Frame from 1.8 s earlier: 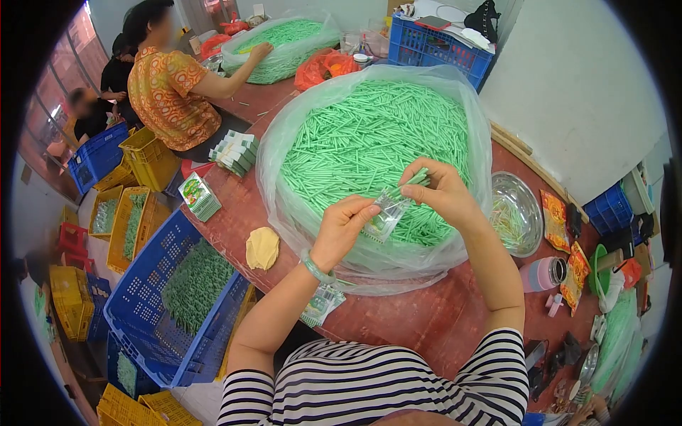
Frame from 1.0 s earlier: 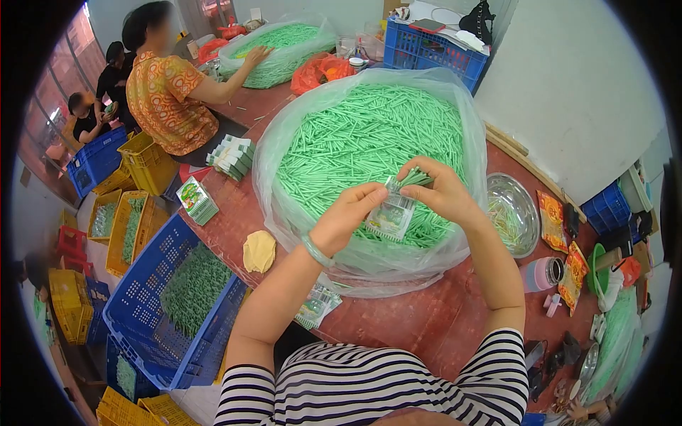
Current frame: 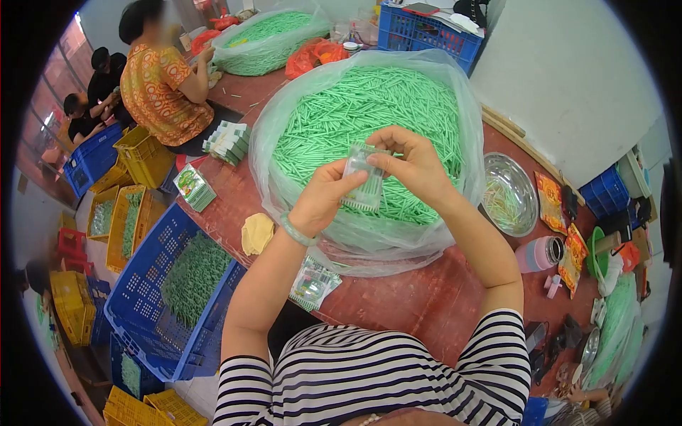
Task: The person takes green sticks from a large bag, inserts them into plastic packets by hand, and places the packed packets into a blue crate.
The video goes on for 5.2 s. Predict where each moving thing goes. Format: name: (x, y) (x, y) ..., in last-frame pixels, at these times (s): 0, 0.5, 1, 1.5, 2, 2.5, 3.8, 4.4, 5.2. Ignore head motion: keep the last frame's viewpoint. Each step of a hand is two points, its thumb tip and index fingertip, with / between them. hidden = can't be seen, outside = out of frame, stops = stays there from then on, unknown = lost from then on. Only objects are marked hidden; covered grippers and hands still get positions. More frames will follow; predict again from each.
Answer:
silver and green plastic packet: (363, 179) (329, 180) (323, 196) (359, 212) (366, 214) (353, 217) (291, 227) (313, 233) (201, 257)
bunch of green sticks: (368, 170) (328, 186) (322, 201) (356, 218) (363, 219) (351, 223) (291, 233) (311, 239) hidden
single green stick: hidden hidden (402, 183) (392, 169) (377, 185) hidden hidden hidden hidden
single green stick: hidden hidden hidden hidden hidden hidden (343, 162) (316, 204) hidden
left hand: (361, 170)/(372, 167) (310, 170)/(331, 166) (316, 194)/(327, 183) (347, 200)/(361, 200) (352, 202)/(367, 202) (349, 207)/(359, 198) (279, 214)/(297, 215) (300, 223)/(317, 225) (201, 264)/(199, 255)
right hand: (373, 159)/(370, 147) (393, 191)/(395, 184) (400, 186)/(399, 183) (394, 163)/(386, 150) (382, 179)/(379, 168) (368, 200)/(356, 187) (341, 171)/(337, 160) (320, 192)/(315, 190) (281, 233)/(263, 220)

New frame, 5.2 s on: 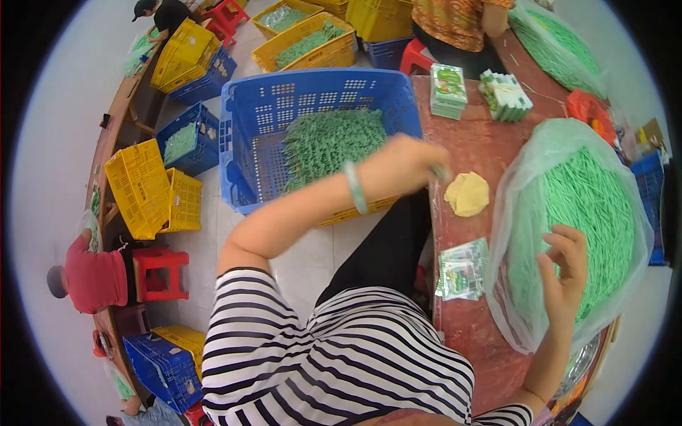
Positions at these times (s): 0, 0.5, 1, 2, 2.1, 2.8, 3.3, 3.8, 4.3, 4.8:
silver and green plastic packet: (462, 272) (462, 272) (462, 272) (462, 272) (462, 272) (466, 276) (464, 276) (470, 275) (470, 280) (470, 286)
left hand: (430, 175)/(437, 166) (282, 173)/(285, 170) (298, 159)/(299, 157) (465, 273)/(465, 262) (464, 271)/(463, 263) (473, 262)/(478, 258) (471, 259)/(470, 256) (477, 262)/(477, 267) (481, 273)/(480, 279) (482, 279)/(484, 284)
right hand: (541, 260)/(548, 240) (585, 236)/(586, 225) (585, 247)/(589, 233) (581, 329)/(584, 317) (580, 335)/(583, 324) (591, 293)/(593, 289) (580, 272)/(585, 266) (579, 272)/(583, 267) (578, 271)/(585, 263) (578, 271)/(585, 257)

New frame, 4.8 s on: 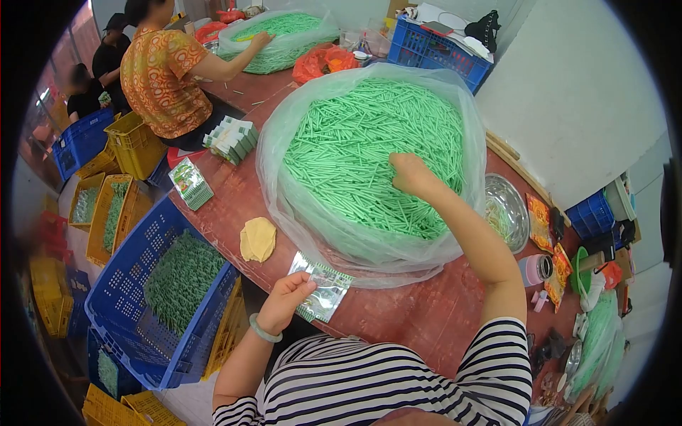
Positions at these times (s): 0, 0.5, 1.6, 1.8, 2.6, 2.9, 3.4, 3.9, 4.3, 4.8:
silver and green plastic packet: (323, 292) (318, 287) (315, 285) (315, 285) (320, 286) (323, 285) (322, 287) (334, 284) (350, 282) (337, 270)
left hand: (311, 285)/(319, 285) (308, 280)/(321, 270) (308, 277)/(317, 270) (309, 276)/(319, 270) (314, 277)/(324, 270) (319, 276)/(329, 270) (317, 277)/(327, 271) (327, 276)/(338, 270) (350, 276)/(360, 266) (339, 264)/(349, 254)
right hand: (399, 179)/(394, 164) (408, 178)/(405, 163) (417, 211)/(409, 189) (418, 205)/(409, 172) (410, 207)/(417, 192) (411, 195)/(416, 184) (418, 203)/(420, 193) (414, 210)/(411, 203) (415, 208)/(413, 200) (433, 192)/(428, 184)

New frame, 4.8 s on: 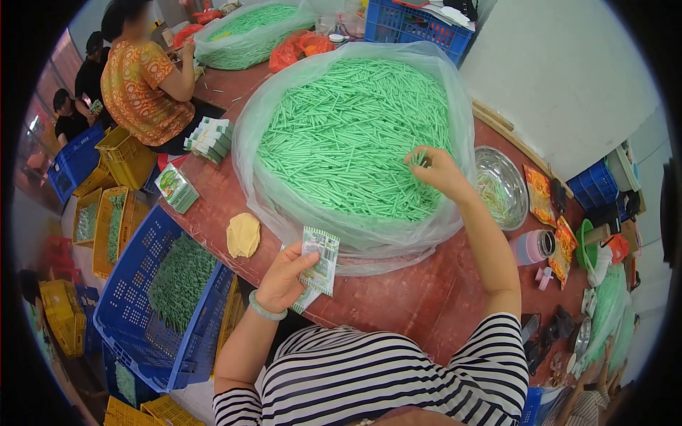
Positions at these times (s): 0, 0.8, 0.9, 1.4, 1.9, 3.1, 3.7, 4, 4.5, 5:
silver and green plastic packet: (319, 260) (356, 216) (361, 205) (361, 191) (370, 189) (374, 180) (322, 155) (327, 181) (324, 200) (353, 212)
bunch of green sticks: (419, 160) (433, 152) (437, 144) (422, 137) (397, 156) (375, 178) (322, 161) (326, 187) (322, 205) (350, 218)
left hand: (315, 255)/(325, 244) (351, 205)/(352, 203) (355, 198)/(356, 201) (355, 185)/(356, 187) (364, 181)/(371, 179) (370, 164)/(378, 162) (315, 148)/(322, 134) (317, 177)/(326, 164) (312, 190)/(321, 183) (341, 205)/(351, 198)
right hand: (415, 170)/(409, 162) (415, 158)/(415, 156) (418, 147)/(417, 145) (406, 138)/(406, 134) (382, 166)/(382, 159) (361, 147)/(351, 113) (392, 189)/(383, 179) (391, 185)/(391, 182) (404, 171)/(406, 164) (397, 183)/(393, 169)

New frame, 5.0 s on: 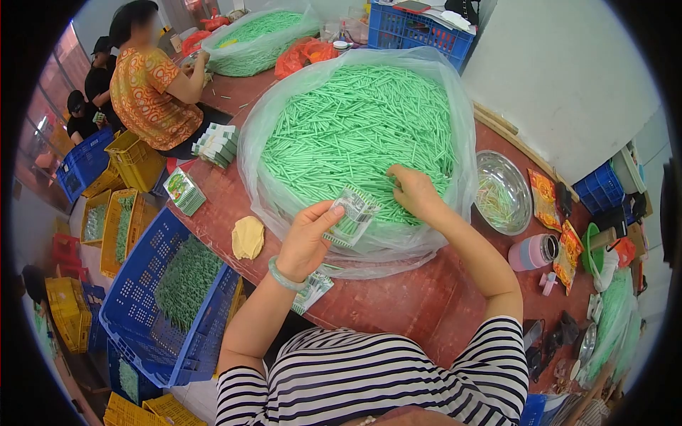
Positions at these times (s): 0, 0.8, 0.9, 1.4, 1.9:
single green stick: hidden (395, 175) (391, 181) (379, 188) hidden
left hand: (339, 208)/(349, 203) (342, 206)/(355, 205) (342, 205)/(356, 205) (352, 207)/(363, 201) (357, 207)/(356, 186)
right hand: (397, 188)/(393, 174) (402, 172)/(400, 164) (394, 179)/(391, 172) (378, 188)/(374, 178) (369, 200)/(361, 154)

